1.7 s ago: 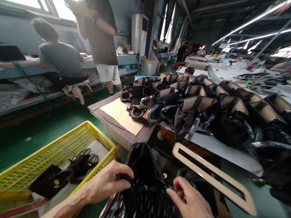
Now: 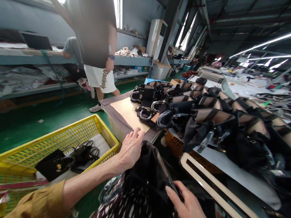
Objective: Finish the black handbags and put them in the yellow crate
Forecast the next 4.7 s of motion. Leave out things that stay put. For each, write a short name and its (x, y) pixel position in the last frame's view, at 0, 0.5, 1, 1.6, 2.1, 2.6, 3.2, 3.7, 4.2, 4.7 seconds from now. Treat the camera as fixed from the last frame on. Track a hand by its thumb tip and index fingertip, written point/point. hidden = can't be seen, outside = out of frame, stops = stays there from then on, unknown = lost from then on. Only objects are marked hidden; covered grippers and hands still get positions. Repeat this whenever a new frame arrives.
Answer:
black handbag with plastic-wrapped handles: (146, 177) (146, 181) (150, 181) (154, 185) (155, 182) (152, 176) (150, 176) stops
left hand: (140, 149)/(146, 137) (148, 153)/(154, 135) (150, 154)/(157, 146) (152, 153)/(155, 151) (146, 156)/(150, 156) unknown
right hand: (169, 187)/(167, 186) (169, 192)/(168, 194) unknown

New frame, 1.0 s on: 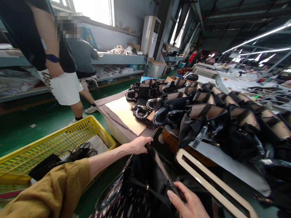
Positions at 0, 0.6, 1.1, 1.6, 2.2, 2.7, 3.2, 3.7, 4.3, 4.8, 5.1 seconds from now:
black handbag with plastic-wrapped handles: (146, 180) (150, 184) (151, 180) (148, 175) (146, 174) (146, 175) (145, 175) (144, 174) (139, 174) (138, 173) (136, 174)
left hand: (146, 152)/(153, 144) (148, 151)/(150, 149) (141, 155)/(145, 155) unknown

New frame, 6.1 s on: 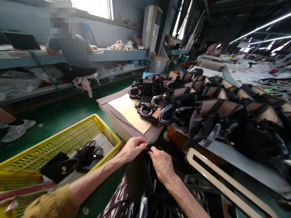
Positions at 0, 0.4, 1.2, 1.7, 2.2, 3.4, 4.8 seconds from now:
black handbag with plastic-wrapped handles: (144, 177) (154, 178) (142, 177) (145, 178) (143, 182) (144, 180) (142, 176)
left hand: (146, 145)/(146, 148) (155, 174)/(145, 143) (130, 162)/(132, 161) (141, 159)/(151, 154) (154, 167)/(154, 168) (159, 160)/(159, 158) (136, 161)/(141, 155)
right hand: (150, 153)/(151, 155) (159, 147)/(160, 150) (164, 167)/(168, 177) (164, 167)/(169, 176) (163, 170)/(166, 175) (162, 168)/(163, 173) (161, 163)/(164, 172)

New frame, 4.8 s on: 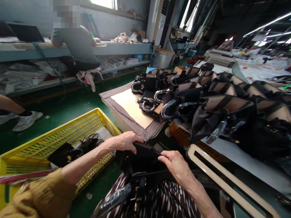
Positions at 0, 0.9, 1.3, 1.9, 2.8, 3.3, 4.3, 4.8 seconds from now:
black handbag with plastic-wrapped handles: (141, 168) (142, 172) (143, 173) (145, 174) (141, 166) (140, 166) (140, 168) (141, 170)
left hand: (136, 153)/(141, 148) (151, 152)/(149, 150) (150, 151)/(149, 152) (152, 154)/(153, 155) (139, 145)/(139, 147) stops
right hand: (161, 156)/(163, 165) (160, 156)/(162, 163) (160, 155)/(162, 163) (156, 157)/(155, 153) (153, 147)/(152, 152) (154, 147)/(154, 154) (142, 148)/(140, 148) (142, 147)/(141, 151)

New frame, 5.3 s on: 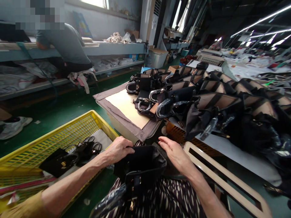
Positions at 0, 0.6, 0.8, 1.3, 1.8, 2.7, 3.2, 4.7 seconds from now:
black handbag with plastic-wrapped handles: (140, 168) (139, 172) (137, 176) (144, 169) (152, 175) (154, 182) (151, 182) (150, 175)
left hand: (133, 152)/(127, 155) (135, 158)/(130, 160) (129, 164)/(131, 160) (142, 149)/(147, 144) (151, 149)/(148, 148) (153, 150)/(148, 150) (152, 147)/(148, 150) (149, 144)/(143, 145)
right hand: (159, 144)/(156, 140) (156, 159)/(159, 154) (161, 166)/(156, 158) (163, 149)/(154, 148) (161, 149)/(154, 150) (155, 147)/(150, 146) (156, 148)/(150, 147) (167, 161)/(167, 166)

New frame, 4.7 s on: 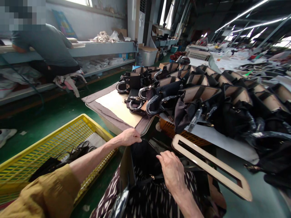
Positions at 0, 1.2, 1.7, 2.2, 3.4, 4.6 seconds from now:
black handbag with plastic-wrapped handles: (142, 171) (141, 170) (142, 171) hidden (131, 170) (133, 188)
left hand: (140, 141)/(134, 143) (139, 142)/(133, 143) (139, 141)/(136, 143) (140, 125)/(139, 134) (128, 149)/(133, 144) (136, 169)/(136, 166)
right hand: (158, 156)/(159, 160) (154, 148)/(153, 152) (156, 153)/(156, 152) unknown

